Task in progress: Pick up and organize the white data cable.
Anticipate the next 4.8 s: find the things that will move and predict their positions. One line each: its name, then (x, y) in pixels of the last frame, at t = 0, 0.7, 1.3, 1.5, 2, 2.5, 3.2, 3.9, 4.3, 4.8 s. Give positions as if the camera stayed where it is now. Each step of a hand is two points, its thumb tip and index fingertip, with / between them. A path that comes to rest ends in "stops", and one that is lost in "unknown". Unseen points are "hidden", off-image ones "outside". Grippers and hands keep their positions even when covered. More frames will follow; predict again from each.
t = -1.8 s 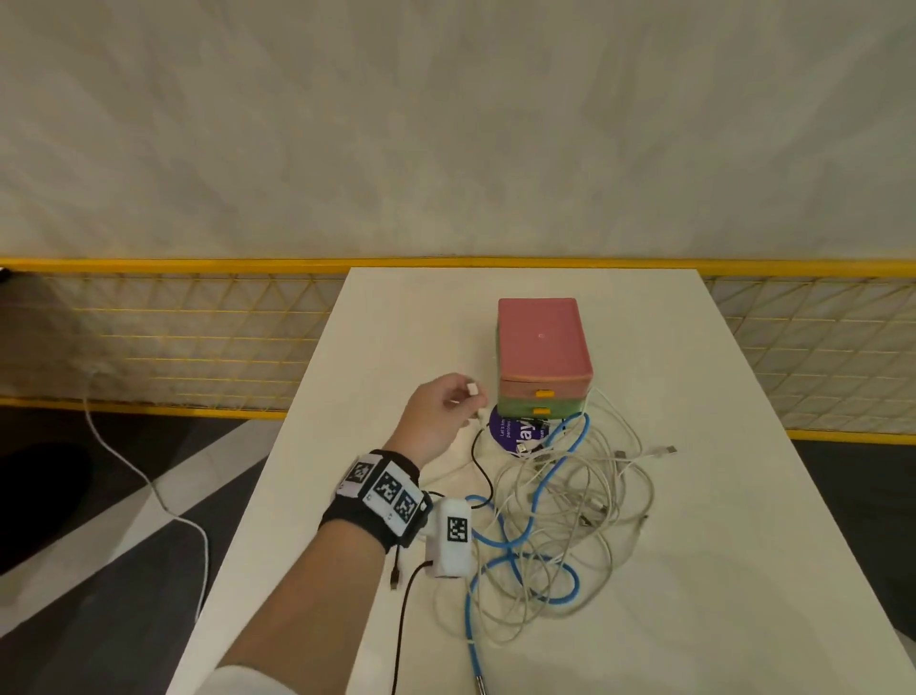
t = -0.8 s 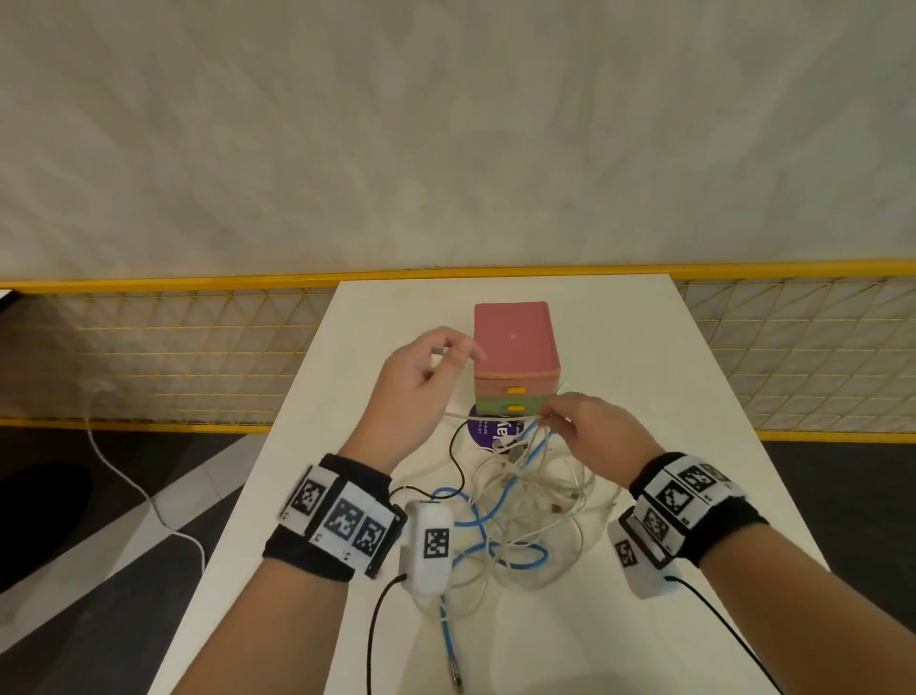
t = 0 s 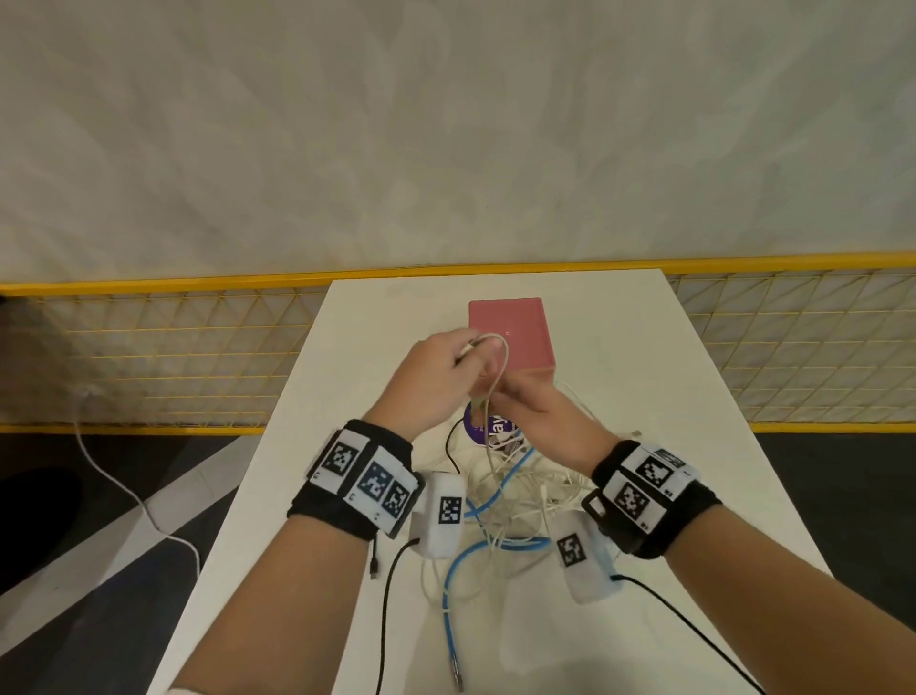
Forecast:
white data cable bundle: (497, 380) (505, 409) (492, 386) (475, 397) (490, 401) (504, 398) (406, 374) (405, 433) (500, 424) (492, 426)
left hand: (495, 337)/(490, 371) (511, 364)/(491, 388) (482, 349)/(463, 374) (455, 336)/(448, 332) (486, 367)/(488, 337) (503, 401)/(484, 406) (409, 382)/(415, 377) (478, 411)/(485, 431) (501, 392)/(515, 426) (482, 343)/(491, 397)
right hand: (488, 396)/(473, 402) (518, 386)/(513, 412) (519, 416)/(512, 441) (516, 428)/(511, 455) (531, 437)/(521, 457) (527, 437)/(516, 454) (506, 401)/(485, 402) (542, 518)/(548, 504) (535, 425)/(548, 422) (507, 434)/(504, 442)

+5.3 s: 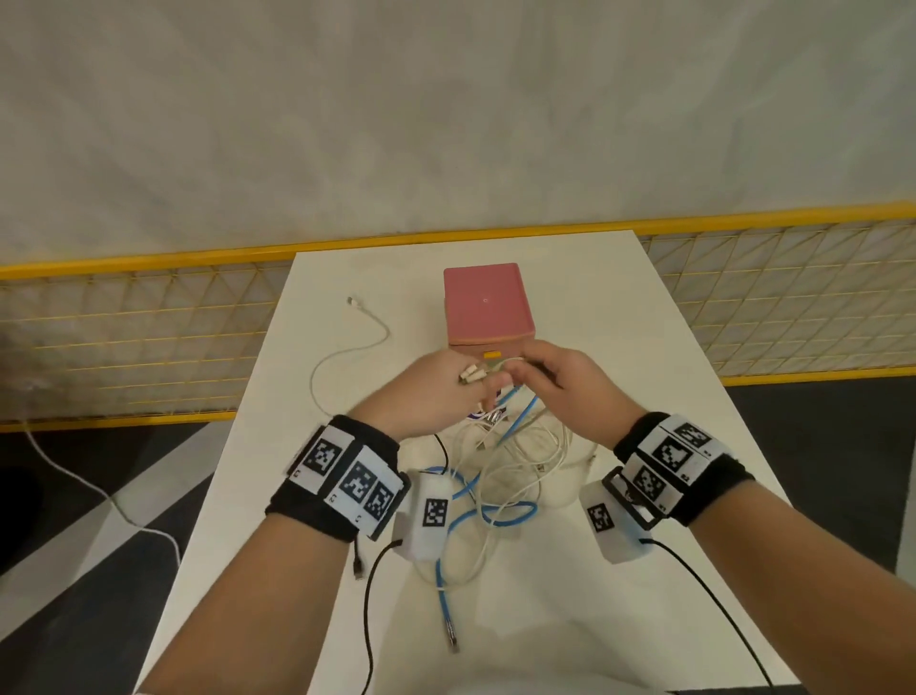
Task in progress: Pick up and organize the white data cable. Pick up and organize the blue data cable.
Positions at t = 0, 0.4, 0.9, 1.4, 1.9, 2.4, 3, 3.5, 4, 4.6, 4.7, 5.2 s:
white data cable bundle: (487, 373) (473, 309) (410, 323) (439, 336) (428, 319) (428, 322) (445, 341) (336, 359) (352, 367) (384, 365) (384, 366) (489, 343)
left hand: (513, 371)/(496, 402) (464, 316)/(465, 268) (377, 263)/(374, 277) (427, 292)/(405, 330) (406, 268)/(380, 304) (463, 315)/(430, 327) (466, 332)/(455, 336) (453, 340)/(451, 338) (437, 326)/(433, 346) (484, 357)/(482, 376) (484, 358)/(482, 378) (513, 316)/(532, 322)
right hand: (511, 361)/(509, 378) (496, 345)/(498, 374) (500, 391)/(500, 416) (514, 371)/(513, 395) (519, 381)/(520, 404) (521, 366)/(513, 386) (528, 389)/(527, 410) (517, 372)/(487, 342) (624, 413)/(615, 405) (608, 436)/(613, 425) (604, 436)/(615, 418) (528, 357)/(517, 351)

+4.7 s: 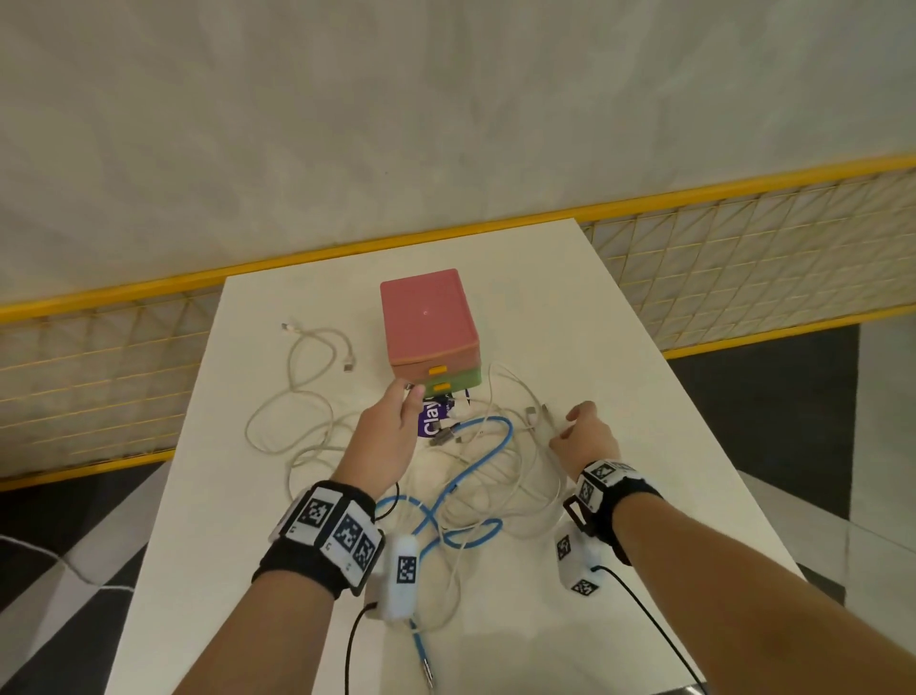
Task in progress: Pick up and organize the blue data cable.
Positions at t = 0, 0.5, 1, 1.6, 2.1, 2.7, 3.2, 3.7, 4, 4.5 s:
white data cable bundle: (311, 408) (420, 371) (338, 387) (397, 395) (373, 372) (395, 407) (395, 399) (393, 390) (364, 356) (349, 374)
left hand: (420, 385)/(421, 405) (439, 343)/(463, 344) (300, 269)/(311, 321) (436, 388)/(431, 407) (359, 363)/(367, 298) (422, 391)/(432, 370) (406, 393)/(425, 365) (389, 389)/(412, 342) (343, 345)/(347, 342) (330, 356)/(329, 365)
right hand: (560, 440)/(569, 420) (465, 379)/(452, 374) (449, 396)/(448, 429) (431, 373)/(435, 397) (447, 402)/(447, 425) (445, 411)/(442, 436) (441, 413)/(440, 436) (442, 423)/(443, 446) (451, 425)/(450, 450) (449, 440)/(442, 460)

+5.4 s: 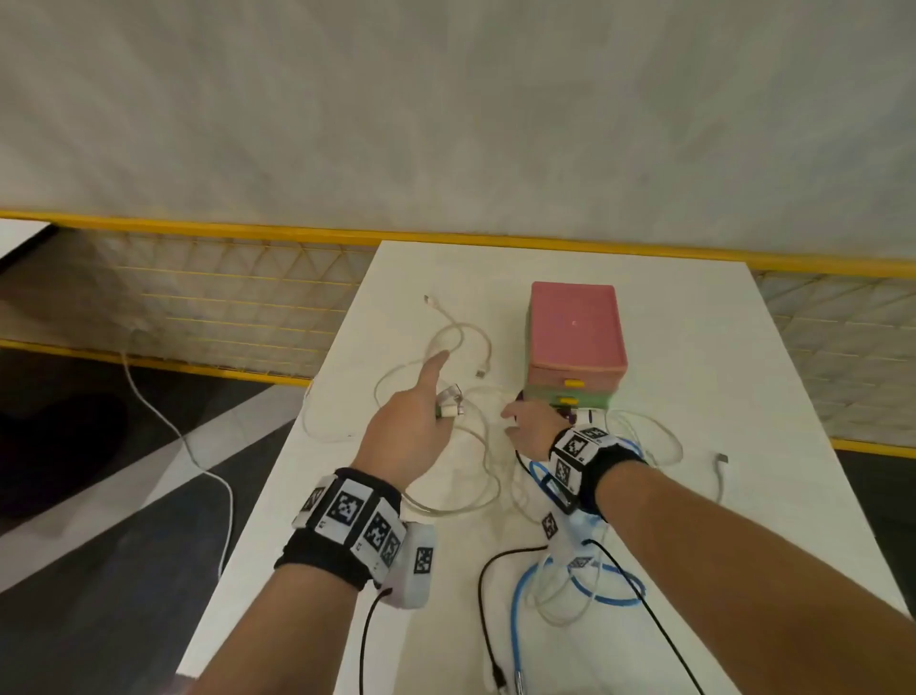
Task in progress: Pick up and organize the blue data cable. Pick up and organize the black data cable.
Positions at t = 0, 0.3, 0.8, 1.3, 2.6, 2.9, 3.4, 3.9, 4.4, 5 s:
white data cable bundle: (451, 416) (444, 422) (476, 411) (473, 393) (516, 408) (485, 373) (493, 371) (506, 402) (467, 410) (482, 401)
left hand: (445, 410)/(445, 348) (432, 414)/(440, 371) (501, 356)/(515, 369) (480, 280)/(494, 284) (571, 395)/(574, 408) (477, 339)/(495, 304) (503, 348)/(517, 301) (520, 381)/(554, 347) (446, 352)/(439, 363) (530, 379)/(500, 400)
right hand: (509, 425)/(504, 418) (504, 421)/(506, 414) (505, 420)/(489, 398) (517, 442)/(505, 442) (570, 390)/(561, 414) (592, 402)/(583, 427) (594, 404)/(583, 426) (601, 402)/(593, 424) (539, 332)/(509, 303) (656, 471)/(659, 468)

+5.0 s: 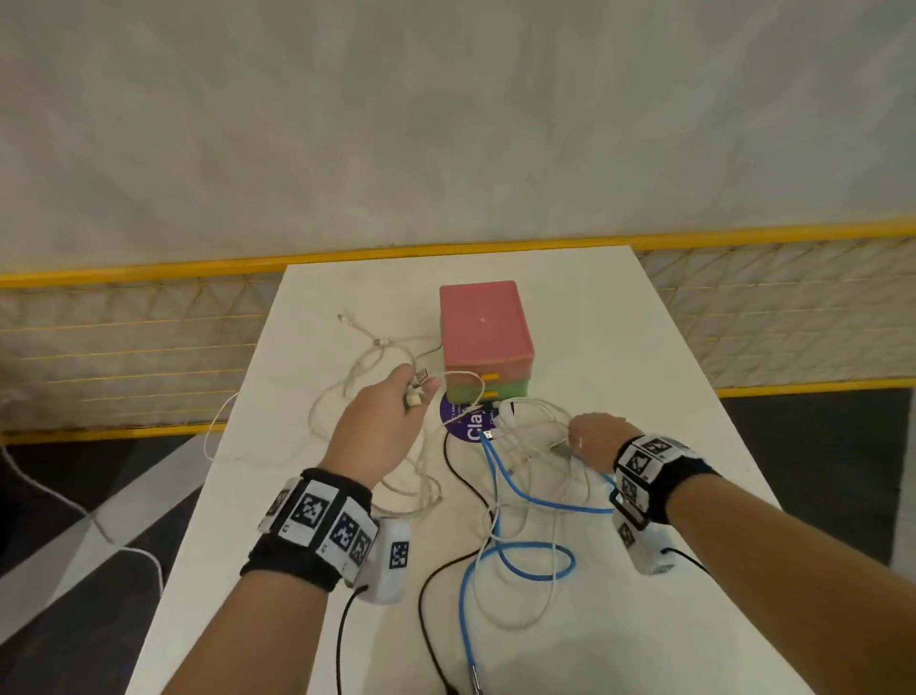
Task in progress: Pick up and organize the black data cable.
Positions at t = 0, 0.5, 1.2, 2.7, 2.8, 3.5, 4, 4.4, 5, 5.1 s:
white data cable bundle: (394, 408) (398, 404) (428, 397) (395, 412) (416, 443) (382, 439) (357, 470) (362, 502) (365, 502) (386, 492)
blue data cable: (508, 537) (509, 531) (507, 450) (404, 328) (386, 341) (439, 374) (359, 405) (346, 434) (350, 440) (357, 445)
black data cable: (465, 553) (465, 553) (465, 553) (465, 553) (465, 553) (465, 553) (465, 553) (446, 557) (434, 464) (432, 446)
left hand: (437, 379)/(412, 404) (466, 369)/(461, 399) (391, 292)/(415, 327) (390, 319)/(379, 268) (472, 363)/(481, 313) (398, 365)/(396, 360) (336, 403)/(341, 370) (374, 473)/(352, 494) (366, 445)/(371, 451) (372, 417)/(391, 416)
right hand: (575, 445)/(578, 442) (590, 414)/(595, 417) (516, 423)/(518, 449) (510, 394)/(505, 416) (494, 380)/(485, 398) (495, 412)/(495, 427) (424, 366)/(397, 340) (427, 620)/(401, 613) (444, 448)/(431, 456) (450, 425)/(438, 438)

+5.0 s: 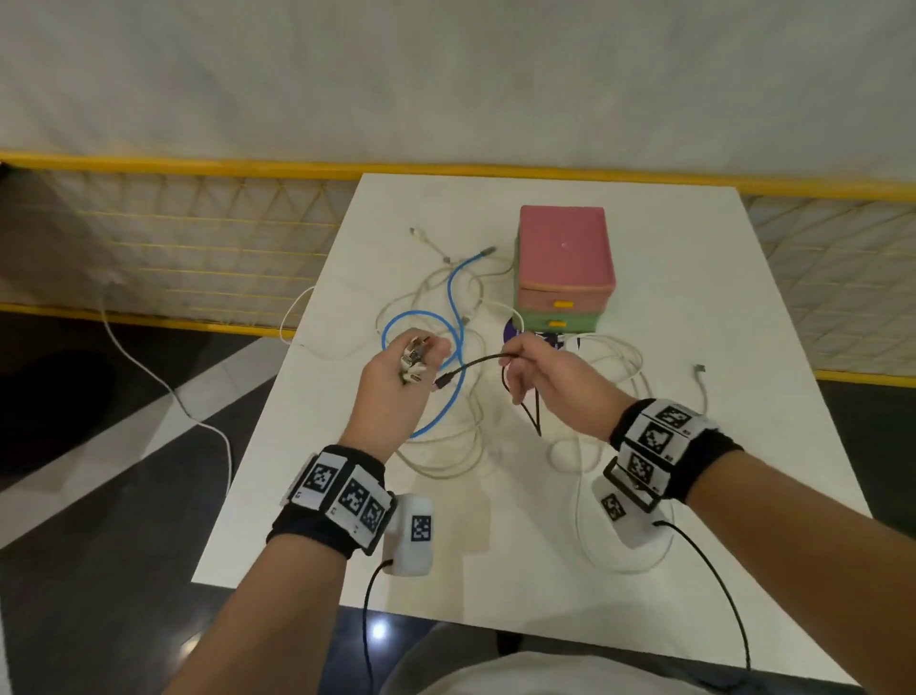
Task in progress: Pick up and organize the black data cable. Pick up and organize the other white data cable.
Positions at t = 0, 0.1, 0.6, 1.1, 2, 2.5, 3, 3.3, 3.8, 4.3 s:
white data cable bundle: (437, 394) (460, 386) (490, 346) (488, 326) (471, 338) (473, 340) (488, 335) (495, 295) (486, 306) (478, 312)
blue data cable: (437, 327) (447, 328) (482, 345) (461, 326) (464, 330) (448, 320) (454, 317) (443, 311) (483, 310) (477, 315)
black data cable: (504, 373) (510, 351) (533, 332) (515, 311) (394, 274) (388, 326) (399, 322) (434, 314) (468, 315) (470, 296)
white data cable: (594, 466) (594, 466) (594, 466) (594, 466) (594, 466) (599, 446) (605, 422) (604, 428) (598, 367) (625, 317)
left hand: (444, 341)/(447, 349) (456, 312)/(472, 315) (514, 258)/(519, 272) (516, 229)/(506, 232) (472, 290)/(444, 249) (515, 334)/(503, 330) (532, 300)/(522, 312) (558, 253)/(547, 279) (486, 189)/(473, 225) (495, 212)/(499, 211)
right hand: (516, 358)/(501, 365) (526, 336)/(513, 346) (528, 334)/(516, 346) (570, 313)/(570, 336) (554, 319)/(539, 320) (603, 379)/(588, 371) (596, 316)/(583, 306) (548, 294)/(538, 302) (596, 335)/(599, 358) (610, 324)/(609, 347)

